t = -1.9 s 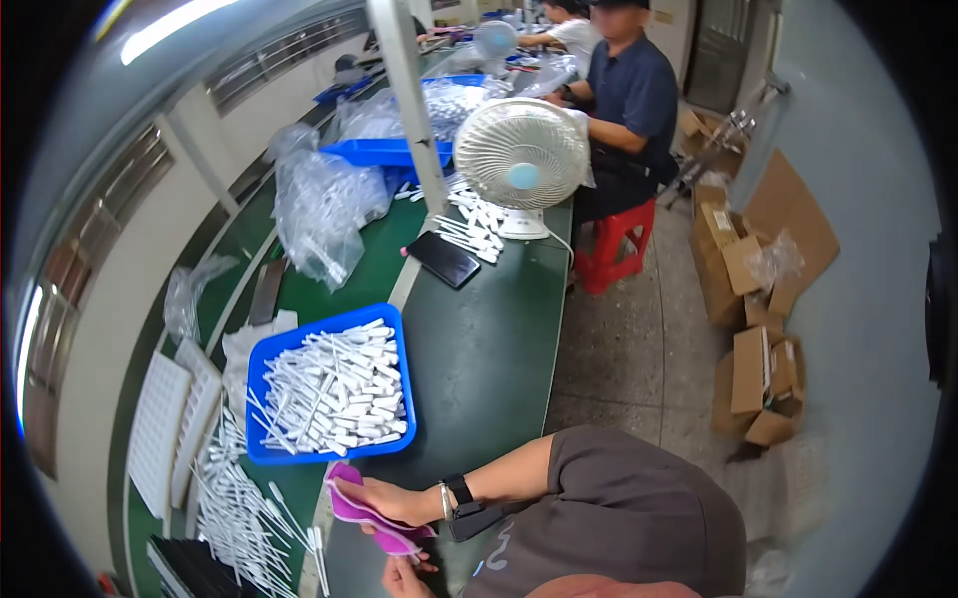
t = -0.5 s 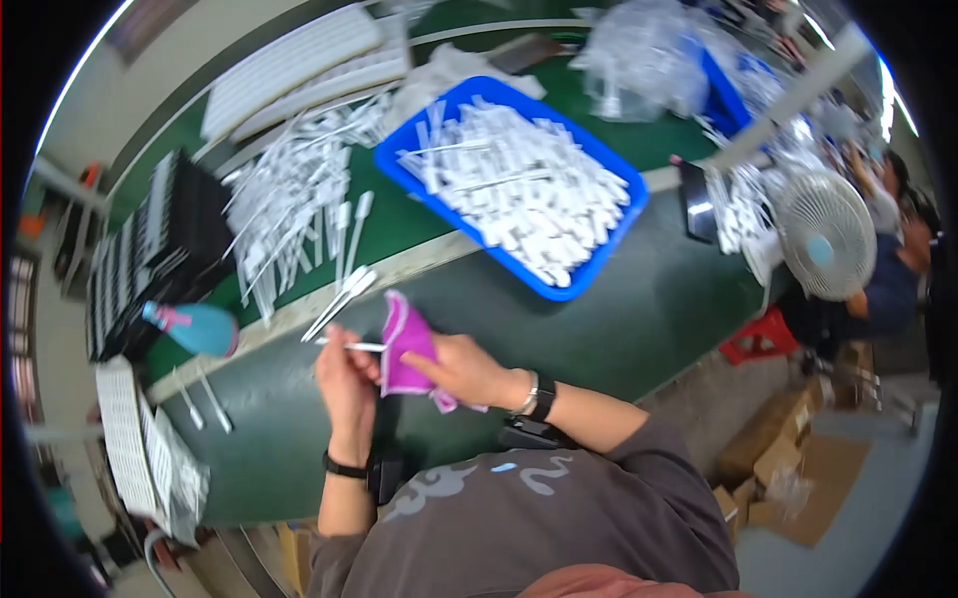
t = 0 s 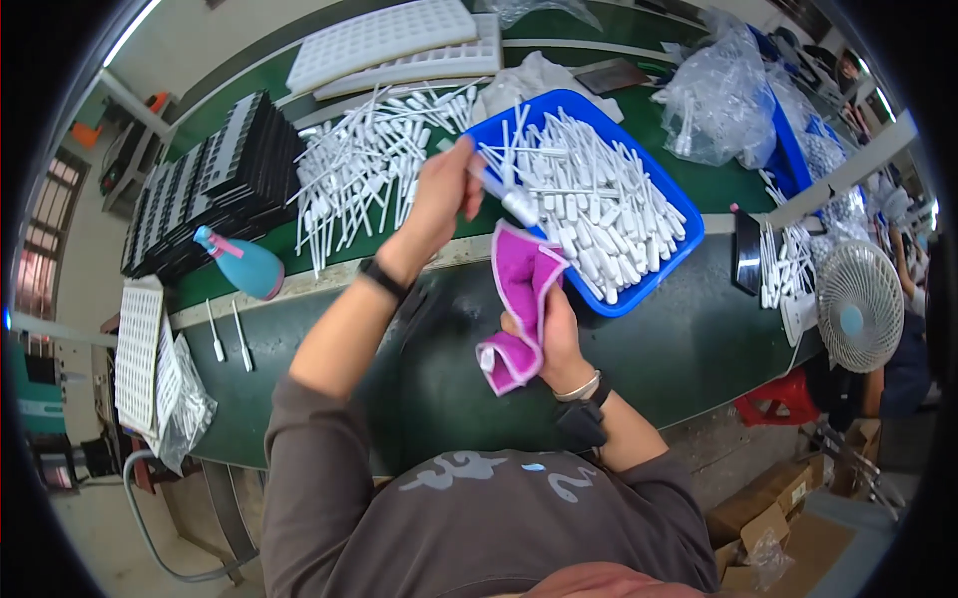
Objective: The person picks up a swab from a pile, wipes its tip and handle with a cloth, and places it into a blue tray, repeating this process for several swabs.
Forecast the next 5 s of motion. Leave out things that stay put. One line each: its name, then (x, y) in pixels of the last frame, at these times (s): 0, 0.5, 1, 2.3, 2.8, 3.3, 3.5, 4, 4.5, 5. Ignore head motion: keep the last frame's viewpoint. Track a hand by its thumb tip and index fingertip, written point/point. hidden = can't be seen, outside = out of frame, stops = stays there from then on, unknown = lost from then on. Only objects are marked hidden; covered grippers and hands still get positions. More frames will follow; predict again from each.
purple cloth: (519, 302) (507, 341) (521, 323) (496, 306) (451, 291) (440, 350) (460, 346) (510, 327) (504, 336) (506, 328)
white swab: (406, 271) (406, 271) (415, 242) (491, 273) (484, 243) (403, 287) (411, 294) (501, 194) hidden hidden
white swab: (427, 207) (427, 207) (427, 207) (427, 207) (427, 207) (427, 207) (427, 207) (430, 204) (433, 202) (357, 216)
left hand: (473, 144)/(482, 171) (442, 215)/(434, 210) (427, 259)/(420, 241) (454, 318)/(465, 324) (456, 326)/(462, 341) (393, 278)/(410, 293) (373, 265)/(396, 276) (466, 149)/(480, 167) (450, 182)/(425, 184) (383, 204)/(381, 200)
right hand: (541, 278)/(521, 275) (524, 295)/(487, 294) (535, 280)/(500, 283) (514, 288)/(489, 279) (489, 254)/(468, 268) (434, 334)/(425, 335) (459, 329)/(450, 323) (523, 309)/(500, 312) (511, 309)/(493, 325) (517, 291)/(496, 311)

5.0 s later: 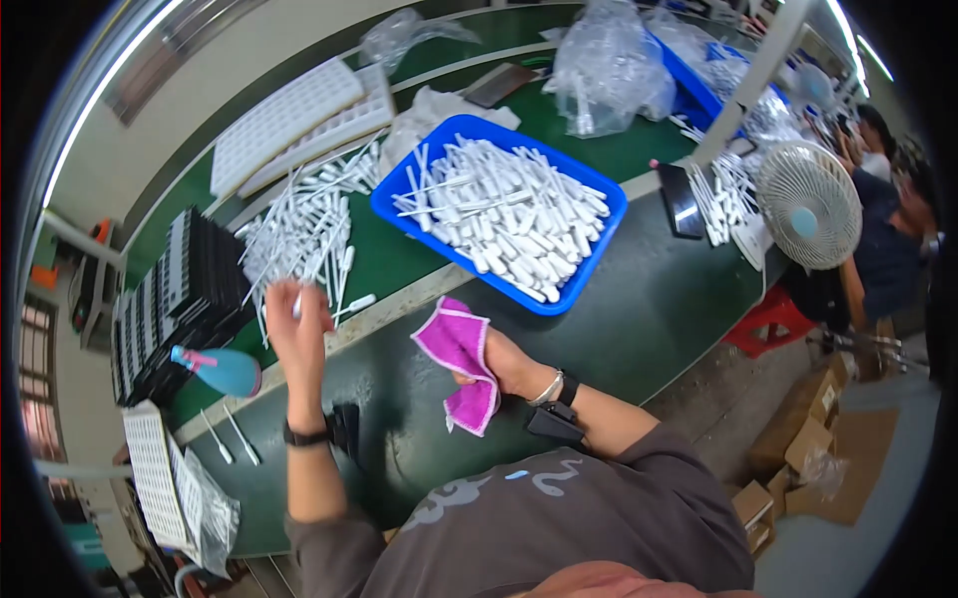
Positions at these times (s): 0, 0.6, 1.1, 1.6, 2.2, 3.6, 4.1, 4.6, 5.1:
purple cloth: (460, 359) (448, 344) (452, 329) (426, 347) (436, 343) (437, 394) (430, 379) (435, 353) (433, 341)
white swab: (298, 303) (360, 330) (362, 315) (422, 341) hidden hidden hidden hidden hidden
left hand: (313, 288)/(311, 284) (355, 364)/(358, 345) (367, 362)/(370, 341) (413, 373)/(425, 367) (414, 381)/(417, 384) (366, 256)/(362, 254) (349, 319)/(349, 305) (345, 361)/(343, 343) (355, 366)/(353, 345)
right hand: (458, 322)/(446, 347) (445, 303)/(431, 337) (478, 275)/(446, 276) (449, 311)/(425, 327) (431, 329)/(424, 348) (430, 365)/(424, 388) (419, 358)/(411, 375) (432, 332)/(427, 353) (445, 301)/(413, 311)

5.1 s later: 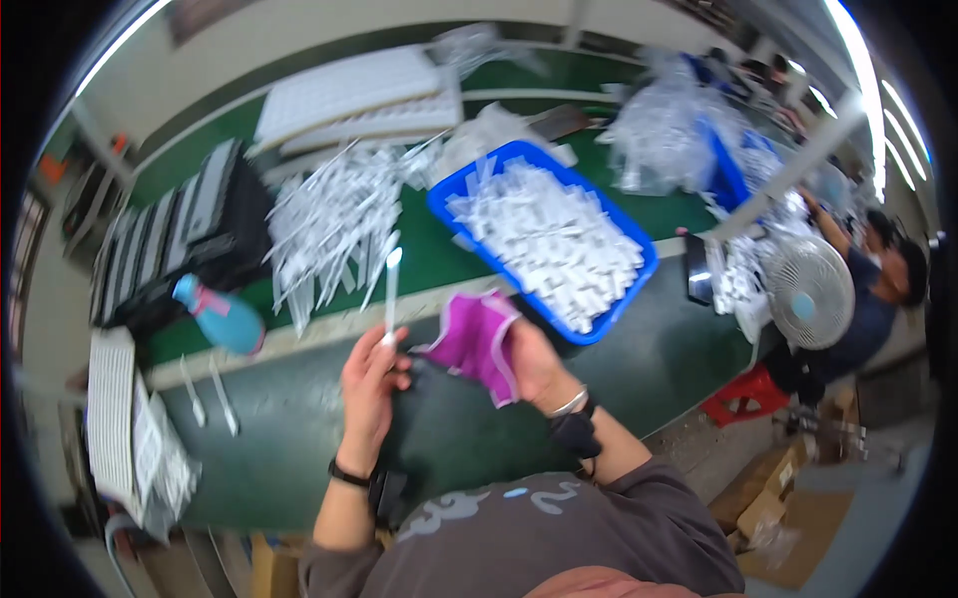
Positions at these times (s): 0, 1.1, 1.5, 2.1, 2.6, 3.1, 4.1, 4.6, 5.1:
purple cloth: (476, 341) (452, 353) (490, 341) (473, 353) (472, 363) (473, 395) (480, 371) (528, 344) (528, 336)
white swab: (391, 299) (451, 304) (429, 331) (457, 318) (480, 307) (436, 349) (421, 318) (515, 263) hidden
left hand: (389, 346)/(388, 325) (448, 366)/(461, 374) (420, 359)/(438, 365) (474, 388)/(484, 395) (458, 388)/(458, 394) (423, 327)/(438, 332) (396, 271)/(409, 282) (490, 213)/(498, 232) (451, 204)/(433, 215)
right hand: (499, 306)/(463, 307) (467, 325)/(437, 345) (518, 297)/(487, 300) (499, 305)/(470, 335) (485, 316)/(464, 341) (462, 354)/(446, 378) (475, 359)/(469, 354) (544, 304)/(527, 310) (558, 289)/(536, 303)

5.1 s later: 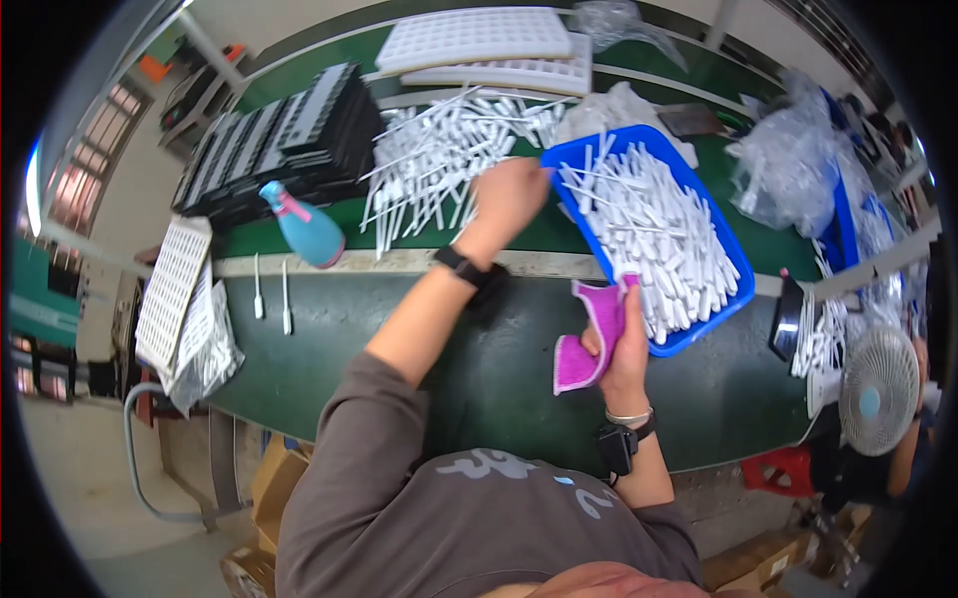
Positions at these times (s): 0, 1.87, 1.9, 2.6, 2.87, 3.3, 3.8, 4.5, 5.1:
purple cloth: (593, 329) (543, 325) (543, 324) (560, 312) (540, 310) (566, 341) (601, 334) (584, 328) (560, 335)
white swab: hidden (448, 265) (447, 265) (535, 281) (570, 322) (555, 297) (560, 359) (557, 337) (540, 283)
left hand: (548, 174)/(529, 181) (452, 283)/(465, 283) (451, 284)/(464, 283) (512, 318)/(529, 314) (540, 354)/(557, 354) (524, 328)/(539, 325) (550, 369)/(550, 375) (545, 357)/(555, 361) (534, 350)/(528, 358)
right hand: (635, 290)/(610, 297) (599, 291)/(549, 286) (599, 291)/(550, 286) (578, 329)/(556, 294) (557, 353)/(539, 334) (548, 323)/(539, 328) (587, 309)/(573, 315) (595, 302)/(572, 293) (534, 332)/(533, 307)

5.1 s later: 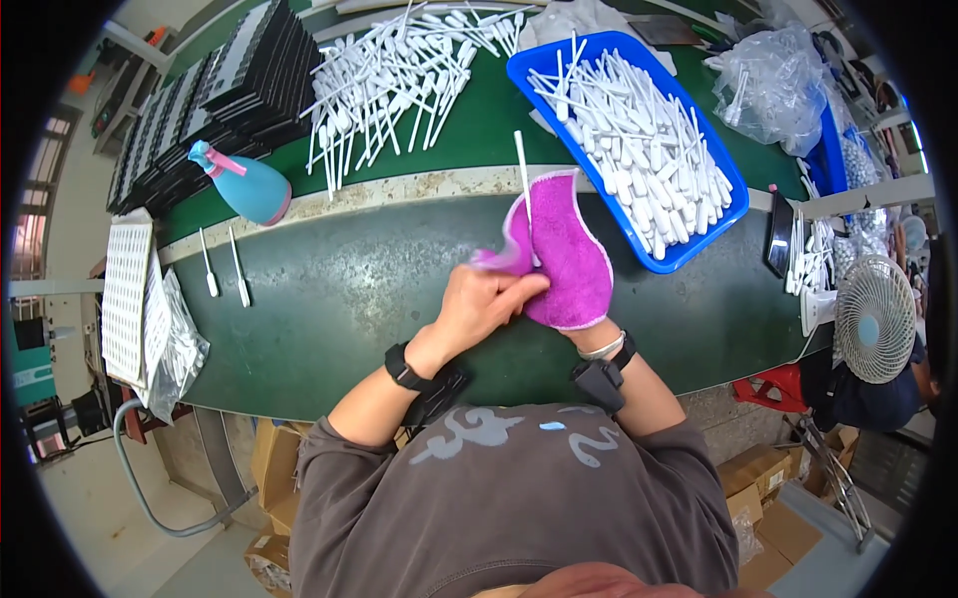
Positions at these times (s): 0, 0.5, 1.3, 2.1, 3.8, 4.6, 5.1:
purple cloth: (557, 254) (540, 284) (555, 276) (559, 268) (593, 250) (569, 246) (567, 250)
white swab: (527, 197) (462, 179) hidden hidden hidden hidden hidden
white swab: hidden hidden hidden (462, 63) (541, 180) (540, 233) (543, 236)
left hand: (528, 273)/(522, 283) (453, 158)/(471, 165) (604, 75)/(590, 93) (467, 75)/(448, 78) (508, 220)/(512, 203) (525, 273)/(524, 286) (524, 273)/(529, 286)
right hand: (528, 253)/(524, 225) (508, 279)/(508, 229) (530, 261)/(532, 210) (553, 224)/(536, 218) (602, 207)/(574, 200) (635, 252)/(627, 230) (584, 242)/(571, 227)

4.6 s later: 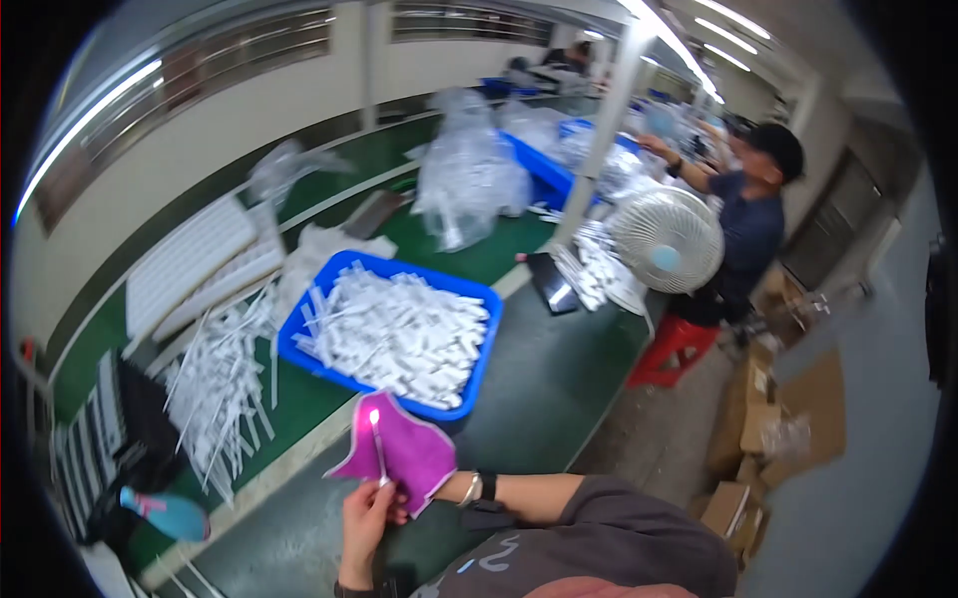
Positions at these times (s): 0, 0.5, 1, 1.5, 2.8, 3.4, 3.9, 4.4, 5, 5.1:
purple cloth: (398, 448) (403, 450) (430, 434) (419, 439) (379, 504) (408, 493) (413, 509) (412, 489) (410, 511) (408, 505)
white swab: (379, 451) (381, 452) (415, 491) (410, 480) (306, 498) (348, 503) (351, 356) hidden hidden hidden
left hand: (389, 484)/(398, 492) (387, 485)/(400, 490) (416, 497)/(426, 511) (419, 493)/(424, 500) (278, 485)/(299, 493) (311, 513)/(320, 511) (319, 331)/(338, 345) (310, 333)/(305, 342) (413, 325)/(417, 314) (413, 332)/(418, 321)
right hand: (443, 417)/(429, 406) (408, 437)/(395, 432) (416, 401)/(414, 420) (381, 439)/(382, 441) (372, 516)/(341, 498) (372, 471)/(384, 501) (386, 505)/(387, 522) (393, 477)/(397, 503) (402, 525)/(377, 520) (401, 520)/(373, 512)

